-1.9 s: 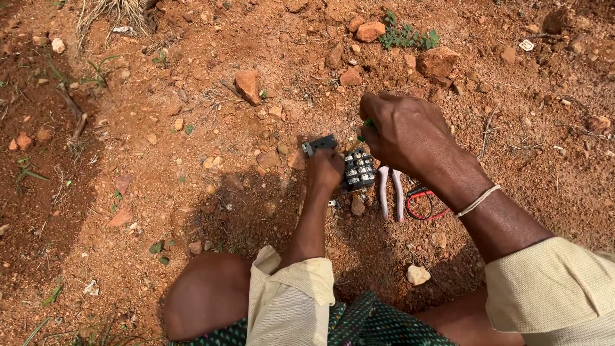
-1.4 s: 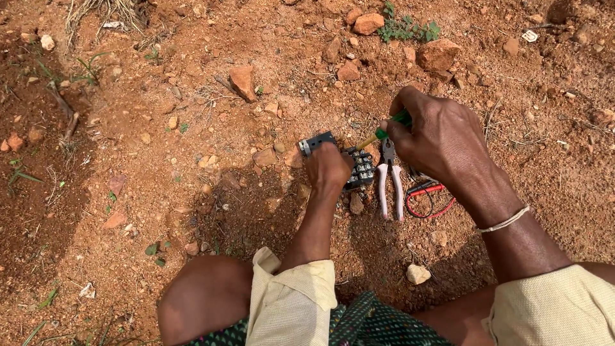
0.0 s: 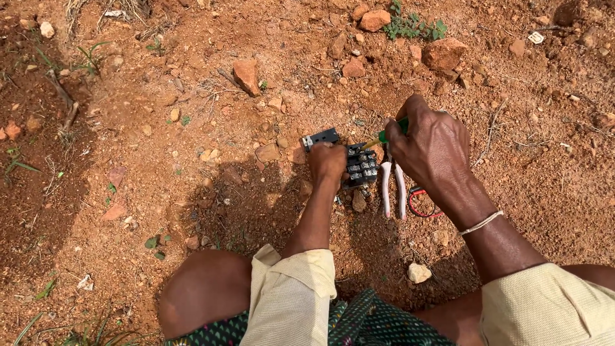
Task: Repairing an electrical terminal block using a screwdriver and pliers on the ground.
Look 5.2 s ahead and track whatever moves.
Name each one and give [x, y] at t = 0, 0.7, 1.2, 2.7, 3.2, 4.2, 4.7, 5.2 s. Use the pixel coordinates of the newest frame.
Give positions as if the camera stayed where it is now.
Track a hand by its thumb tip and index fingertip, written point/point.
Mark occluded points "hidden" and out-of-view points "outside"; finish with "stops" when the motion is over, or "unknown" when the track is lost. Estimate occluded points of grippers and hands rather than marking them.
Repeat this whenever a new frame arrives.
green-handled screwdriver: [384, 136] [388, 138] [380, 152] [372, 144] [373, 142] [368, 150] [372, 136] [367, 152]
left hand: [341, 155]/[342, 152] [338, 148]/[337, 146] [330, 182]/[330, 182] [358, 167]/[362, 157] [360, 161]/[371, 154] [372, 159]/[367, 158] [359, 161]/[367, 156] [364, 162]/[370, 149]
right hand: [397, 122]/[404, 125] [400, 125]/[409, 128] [391, 142]/[397, 141] [380, 139]/[379, 123] [363, 149]/[362, 119] [368, 135]/[393, 137] [353, 147]/[383, 132] [365, 141]/[372, 131]

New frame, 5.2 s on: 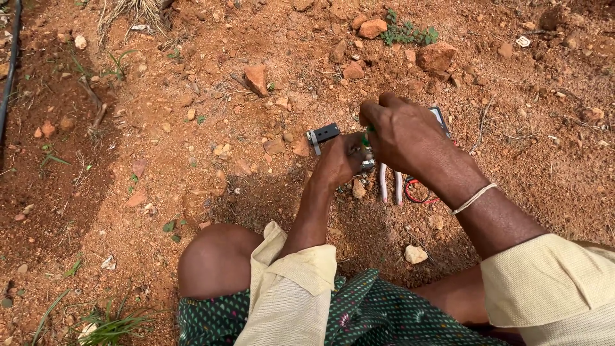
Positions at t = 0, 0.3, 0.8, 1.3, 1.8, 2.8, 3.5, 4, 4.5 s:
green-handled screwdriver: [366, 139] [367, 139] [373, 145] [384, 144] [389, 143] [370, 162] [376, 134] [376, 133] [373, 140]
left hand: [365, 154]/[370, 141] [360, 158]/[368, 142] [345, 167]/[352, 172] [347, 167]/[353, 167] [354, 164]/[354, 166] [328, 180]/[328, 178] [339, 169]/[356, 154] [340, 169]/[356, 154] [349, 156]/[366, 138]
right hand: [364, 129]/[370, 120] [374, 128]/[378, 125] [384, 136]/[384, 138] [390, 141]/[391, 138] [397, 142]/[398, 135] [378, 156]/[379, 154] [386, 124]/[389, 122] [381, 127]/[377, 118] [378, 127]/[389, 127]

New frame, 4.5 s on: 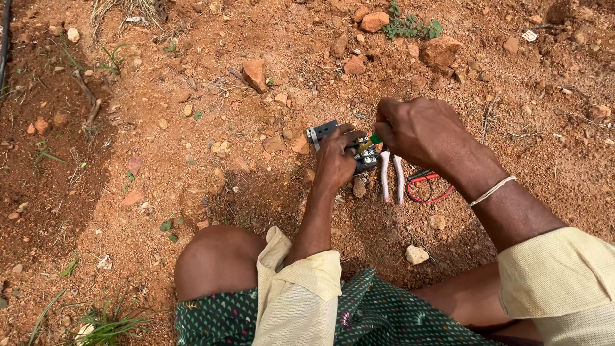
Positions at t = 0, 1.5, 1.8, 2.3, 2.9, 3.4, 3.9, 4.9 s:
green-handled screwdriver: [375, 138] [368, 127] [370, 119] [358, 119] [362, 136] [371, 127] [382, 127] [394, 128]
left hand: [349, 154]/[366, 136] [363, 145]/[363, 143] [357, 142]/[361, 139] [354, 137]/[357, 138] [357, 145]/[362, 139] [356, 149]/[362, 150] [334, 158]/[339, 157] [349, 163]/[351, 165]
right hand: [379, 125]/[391, 125] [359, 126]/[384, 121] [359, 127]/[388, 121] [354, 130]/[371, 111] [356, 128]/[373, 120] [359, 131]/[385, 129] [397, 107]/[409, 115] [409, 107]/[420, 116]

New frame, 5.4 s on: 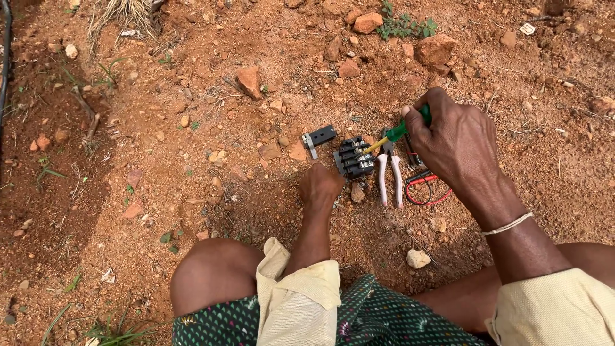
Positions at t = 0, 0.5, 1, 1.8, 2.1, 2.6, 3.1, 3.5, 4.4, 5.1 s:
green-handled screwdriver: [394, 134] [400, 138] [394, 134] [385, 140] [387, 142] [384, 139] [388, 131] [387, 132] [380, 133] [373, 131]
left hand: [333, 181]/[330, 185] [354, 171]/[378, 159] [352, 166]/[373, 155] [375, 153]/[388, 135] [385, 149]/[386, 142] [384, 152]/[384, 144] [377, 151]/[385, 149] [375, 150]/[383, 148] [370, 153]/[379, 146] [370, 152]/[372, 148]
right hand: [409, 112]/[423, 117] [408, 116]/[421, 119] [398, 120]/[407, 120] [379, 138]/[388, 124] [381, 128]/[406, 123] [384, 127]/[402, 127] [372, 136]/[387, 108] [377, 131]/[397, 128] [384, 130]/[377, 111] [387, 119]/[387, 112]

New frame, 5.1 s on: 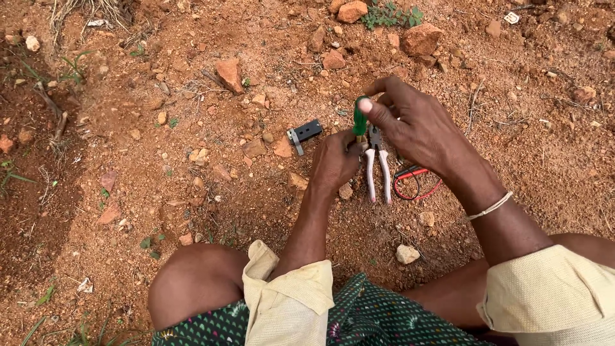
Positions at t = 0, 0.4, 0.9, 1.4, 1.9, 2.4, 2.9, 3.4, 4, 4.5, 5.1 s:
green-handled screwdriver: [360, 125] [318, 119] [310, 123] [304, 122] [375, 103] [371, 105] [369, 112] [367, 115] [360, 125] stops
left hand: [358, 146]/[361, 142] [342, 137]/[347, 137] [335, 139]/[339, 138] [330, 134]/[335, 132] [364, 139]/[369, 133] [363, 134]/[369, 132] [366, 138]/[367, 133] [356, 143]/[365, 133] [364, 136]/[364, 127] [366, 139]/[366, 133] [363, 140]/[369, 123]
right hand: [375, 112]/[375, 105] [367, 157]/[367, 164] [362, 163]/[364, 165] [345, 195]/[347, 196] [367, 113]/[386, 70] [371, 112]/[369, 66] [375, 115]/[366, 81] [362, 110]/[354, 93] [372, 111]/[384, 110] [357, 109]/[364, 91] [362, 108]/[363, 106]

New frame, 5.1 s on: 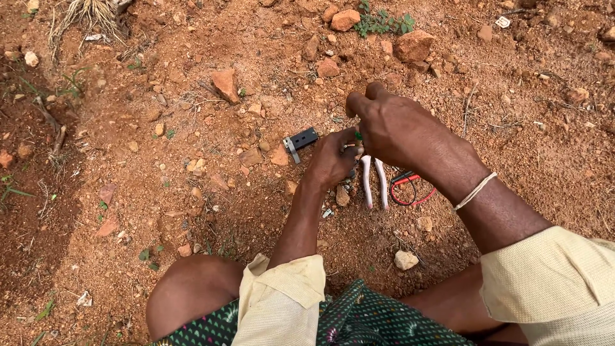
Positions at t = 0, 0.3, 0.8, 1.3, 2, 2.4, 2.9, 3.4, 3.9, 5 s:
green-handled screwdriver: [358, 136] [358, 133] [358, 135] [359, 137] [350, 138] [324, 125] [313, 131] [311, 134] [308, 131] [319, 132]
left hand: [360, 150]/[365, 133] [359, 152]/[365, 133] [354, 150]/[361, 146] [359, 149]/[361, 140] [352, 147]/[354, 150] [339, 135]/[344, 134] [329, 137]/[334, 133] [329, 137]/[334, 134] [327, 136]/[332, 132] [336, 139]/[342, 137]
right hand: [357, 120]/[358, 117] [360, 121]/[369, 121] [351, 128]/[378, 123] [365, 120]/[376, 125] [351, 134]/[357, 125] [370, 156]/[368, 158] [352, 166]/[358, 164] [360, 160]/[358, 166] [354, 181]/[350, 179] [367, 161]/[365, 156]

